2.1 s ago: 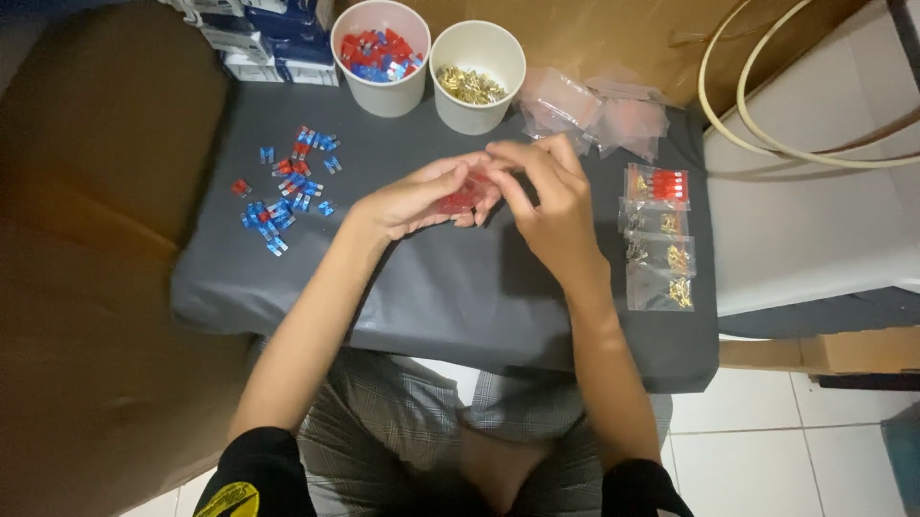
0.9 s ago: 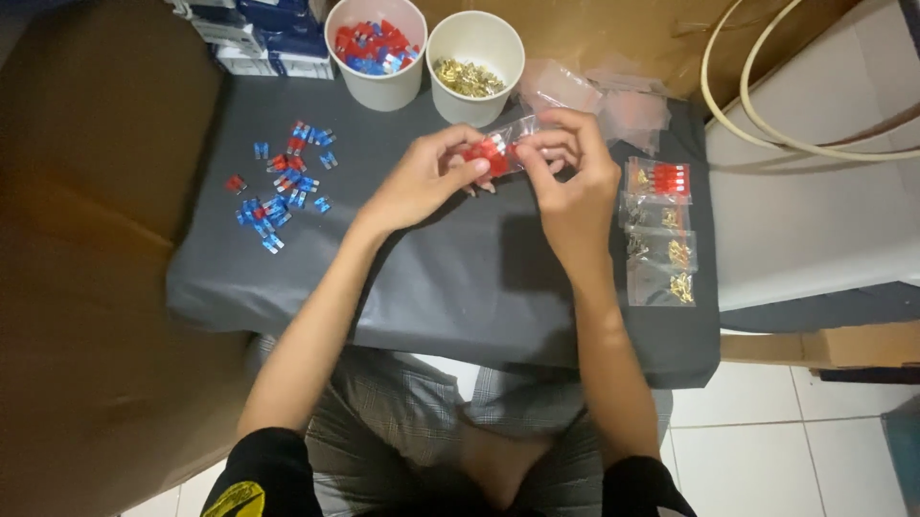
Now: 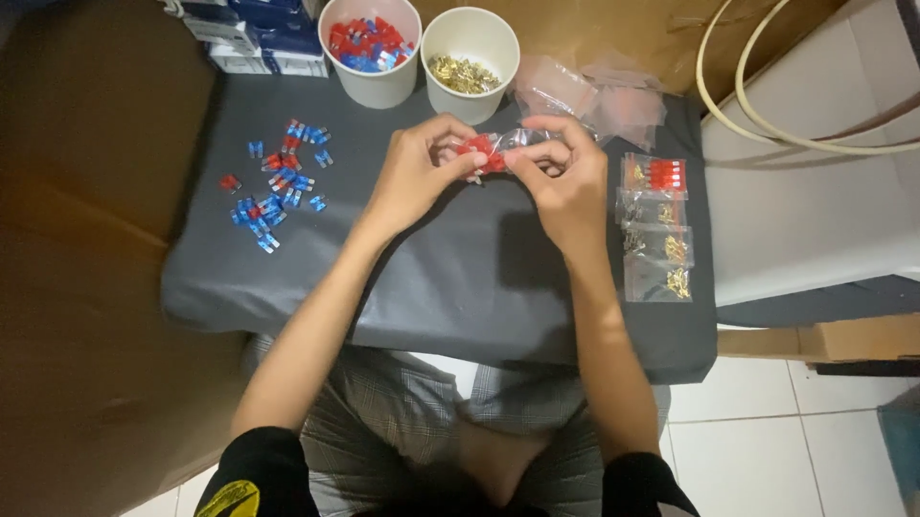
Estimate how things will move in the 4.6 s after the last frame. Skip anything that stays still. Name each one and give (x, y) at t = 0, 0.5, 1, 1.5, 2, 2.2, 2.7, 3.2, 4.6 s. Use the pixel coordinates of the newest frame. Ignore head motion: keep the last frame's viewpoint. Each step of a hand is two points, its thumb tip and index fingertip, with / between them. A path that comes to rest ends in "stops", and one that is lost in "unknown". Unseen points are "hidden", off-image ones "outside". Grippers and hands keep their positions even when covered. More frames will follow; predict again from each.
small clear zip bag of red fuses: (496, 149) (493, 155) (487, 151) (484, 147) (483, 150) (480, 150) (486, 159) stops
left hand: (482, 163)/(483, 144) (488, 184)/(487, 151) (485, 179)/(487, 149) (485, 174)/(484, 145) (482, 179)/(483, 146) (482, 178)/(482, 148) (475, 150)/(489, 148) (489, 177)/(487, 163) (470, 139)/(471, 134)
right hand: (507, 155)/(521, 127) (507, 159)/(519, 123) (503, 157)/(514, 126) (496, 153)/(508, 128) (505, 155)/(512, 118) (501, 155)/(509, 114) (505, 157)/(509, 113) (489, 163)/(498, 108) (497, 149)/(501, 138)

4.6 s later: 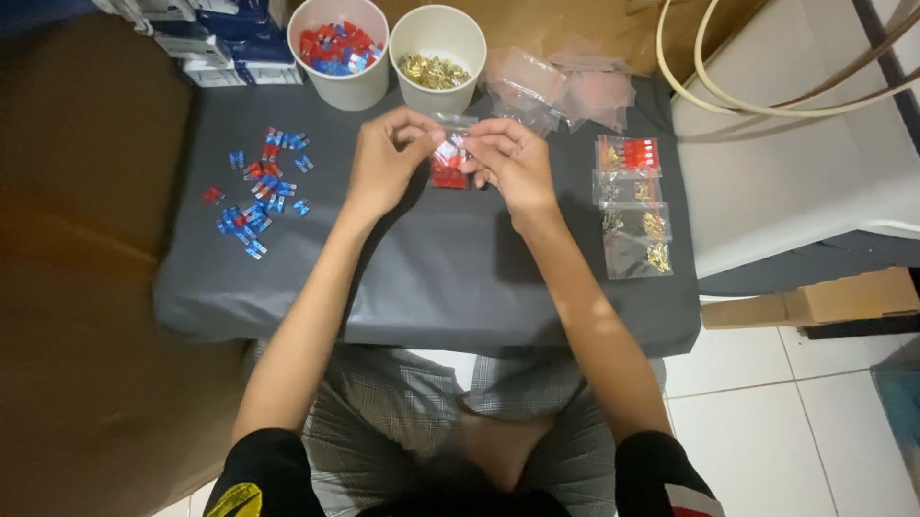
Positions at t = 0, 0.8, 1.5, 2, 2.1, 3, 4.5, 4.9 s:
small clear zip bag of red fuses: (451, 154) (451, 154) (452, 162) (452, 156) (452, 157) (445, 148) (633, 186) (633, 186)
left hand: (440, 135)/(442, 131) (444, 129)/(448, 134) (438, 134)/(445, 139) (438, 132)/(439, 144) (437, 131)/(442, 141) (416, 130)/(435, 134) (616, 187)/(614, 163) (603, 191)/(579, 197)
right hand: (468, 143)/(472, 132) (468, 137)/(467, 131) (469, 138)/(467, 137) (463, 138)/(464, 138) (458, 141)/(455, 135) (451, 159)/(455, 146) (661, 187)/(678, 177) (673, 214)/(661, 203)

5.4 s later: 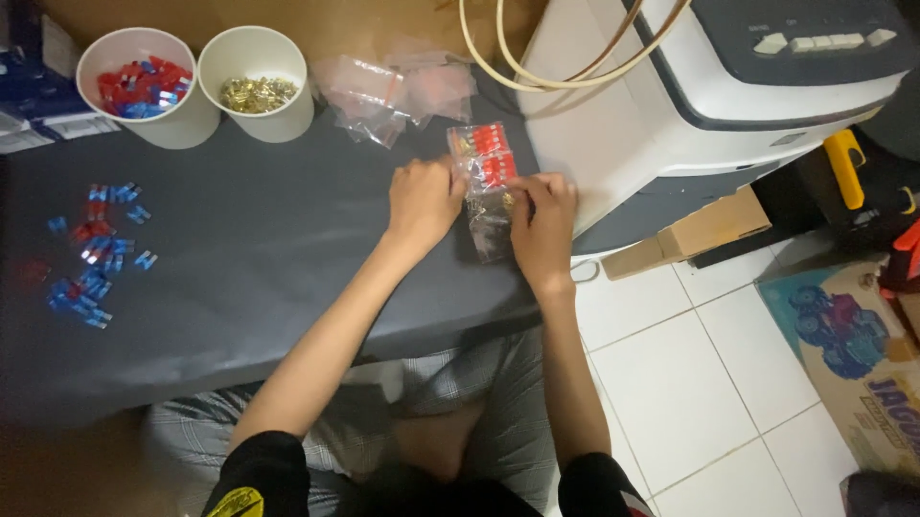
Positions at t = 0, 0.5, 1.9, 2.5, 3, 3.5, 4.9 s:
red blade fuse: hidden hidden hidden hidden (291, 228) (327, 235) (327, 235)
red blade fuse: hidden hidden hidden (75, 225) (312, 223) (340, 233) (340, 233)
left hand: (463, 178)/(449, 193) (387, 189)/(384, 201) (63, 251)/(54, 227) (80, 234)/(77, 238) (283, 232)/(278, 247) (309, 241)/(299, 251) (50, 310)/(36, 300)
right hand: (520, 191)/(507, 187) (439, 190)/(430, 189) (100, 237)/(76, 232) (108, 227)/(91, 225) (318, 221)/(309, 211) (337, 211)/(335, 210) (83, 291)/(66, 281)

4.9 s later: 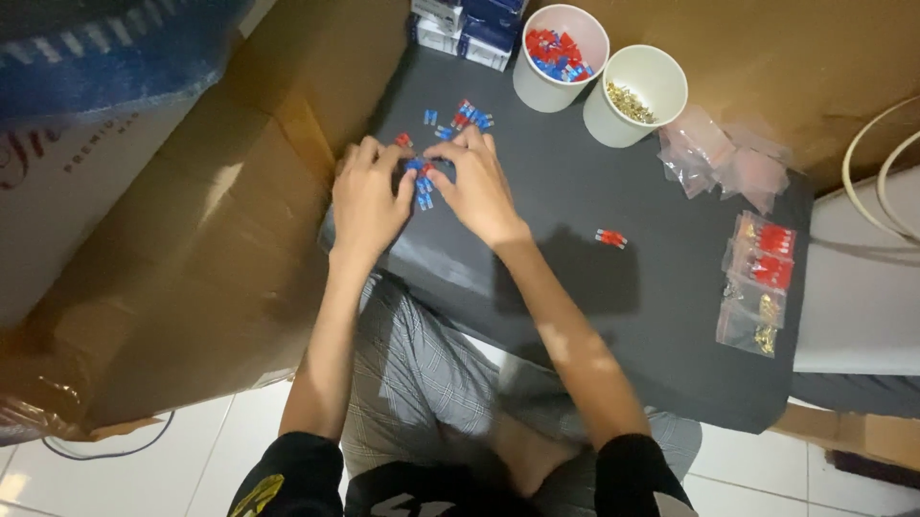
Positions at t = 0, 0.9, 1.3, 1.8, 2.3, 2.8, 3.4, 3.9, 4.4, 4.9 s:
red blade fuse: (404, 141) (406, 137) (524, 178) (598, 226) (598, 225) (598, 225) (598, 225) (598, 225) hidden hidden
red blade fuse: (428, 169) (467, 158) (560, 186) (626, 228) (623, 227) (620, 226) (620, 226) (620, 226) hidden hidden
red blade fuse: hidden (459, 120) (459, 120) (459, 120) (459, 120) (459, 120) (459, 120) (462, 108) (564, 180) (616, 228)
red blade fuse: hidden (469, 109) (469, 109) (469, 109) (469, 109) (471, 108) (474, 107) (479, 110) (580, 186) (630, 230)
left hand: (413, 174)/(410, 162) (405, 145)/(405, 138) (533, 178)/(531, 170) (606, 230)/(607, 225) (587, 214)/(593, 200) (441, 125)/(436, 109) (458, 120)/(443, 106) (466, 109)/(459, 104) (563, 174)/(561, 176) (622, 221)/(616, 211)
right hand: (433, 173)/(428, 159) (477, 159)/(478, 147) (567, 184)/(566, 177) (634, 224)/(630, 216) (623, 202)/(623, 199) (487, 127)/(464, 112) (470, 110)/(465, 99) (472, 116)/(480, 109) (585, 188)/(586, 179) (634, 223)/(634, 221)

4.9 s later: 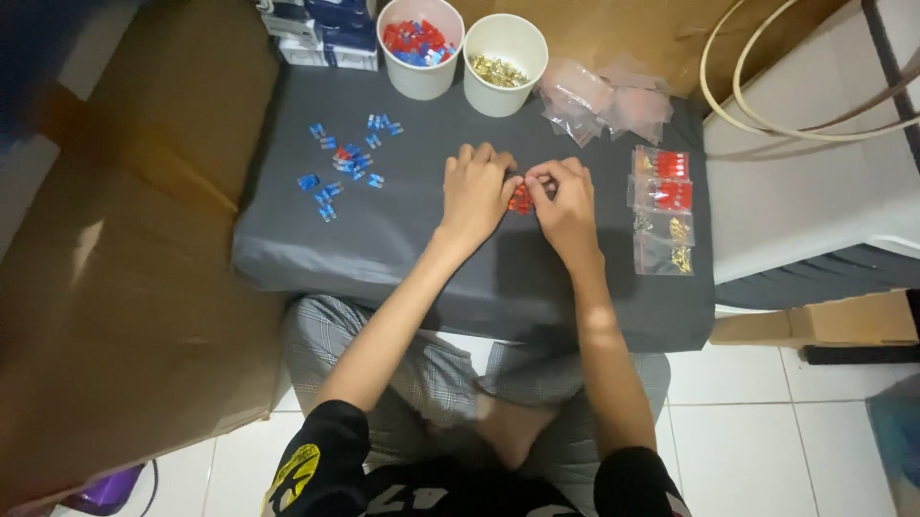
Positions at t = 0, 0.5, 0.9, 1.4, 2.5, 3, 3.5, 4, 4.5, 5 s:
white paper cup of red and blue fuses: (420, 45) (420, 45) (417, 52) (379, 72) (359, 84) (351, 85) (351, 83) (352, 82) (354, 77) (355, 75)
left hand: (517, 182)/(509, 174) (395, 36)/(390, 79) (389, 53)/(391, 81) (337, 71)/(347, 80) (307, 115)/(318, 132) (300, 105)/(312, 129) (306, 105)/(315, 125) (305, 89)/(314, 110) (309, 88)/(308, 120) (315, 88)/(314, 118)
right hand: (526, 180)/(526, 179) (479, 149)/(472, 152) (454, 146)/(451, 140) (397, 109)/(429, 55) (385, 127)/(386, 75) (385, 129)/(380, 80) (385, 128)/(384, 77) (387, 117)/(396, 69) (391, 111)/(403, 71) (386, 120)/(394, 75)

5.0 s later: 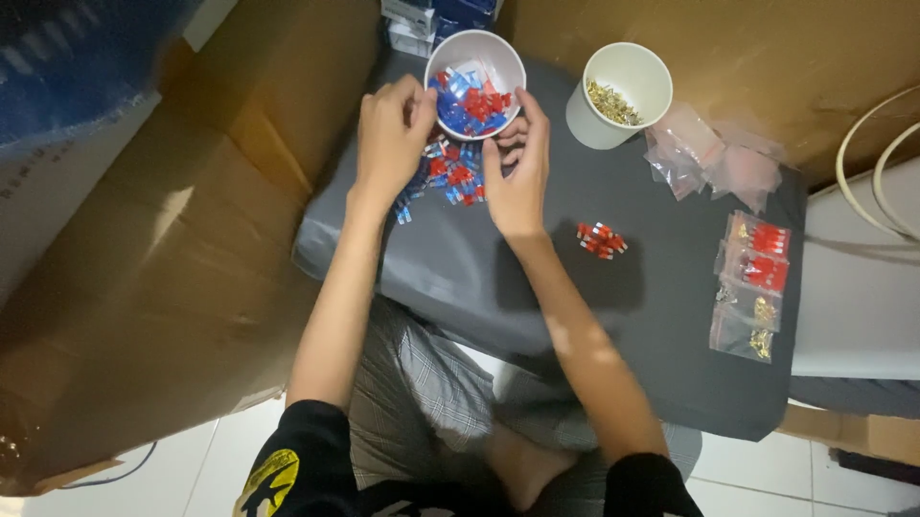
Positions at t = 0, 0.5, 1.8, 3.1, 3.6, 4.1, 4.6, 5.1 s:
white paper cup of red and blue fuses: (474, 85) (478, 84) (508, 76) (539, 74) stops
red blade fuse: hidden hidden hidden hidden (492, 196) (494, 192) (495, 183) (491, 178)
left hand: (431, 90)/(420, 120) (435, 88)/(421, 118) (465, 83)/(461, 106) (438, 123)/(445, 123) (485, 206)/(475, 186) (483, 205)/(474, 187) (479, 186)/(471, 190) (471, 175)/(464, 180)
right hand: (493, 138)/(518, 94) (479, 143)/(477, 127) (497, 127)/(504, 119) (500, 151)/(493, 132) (501, 200)/(495, 180) (494, 201)/(499, 190) (492, 194)/(493, 176) (495, 181)/(488, 168)

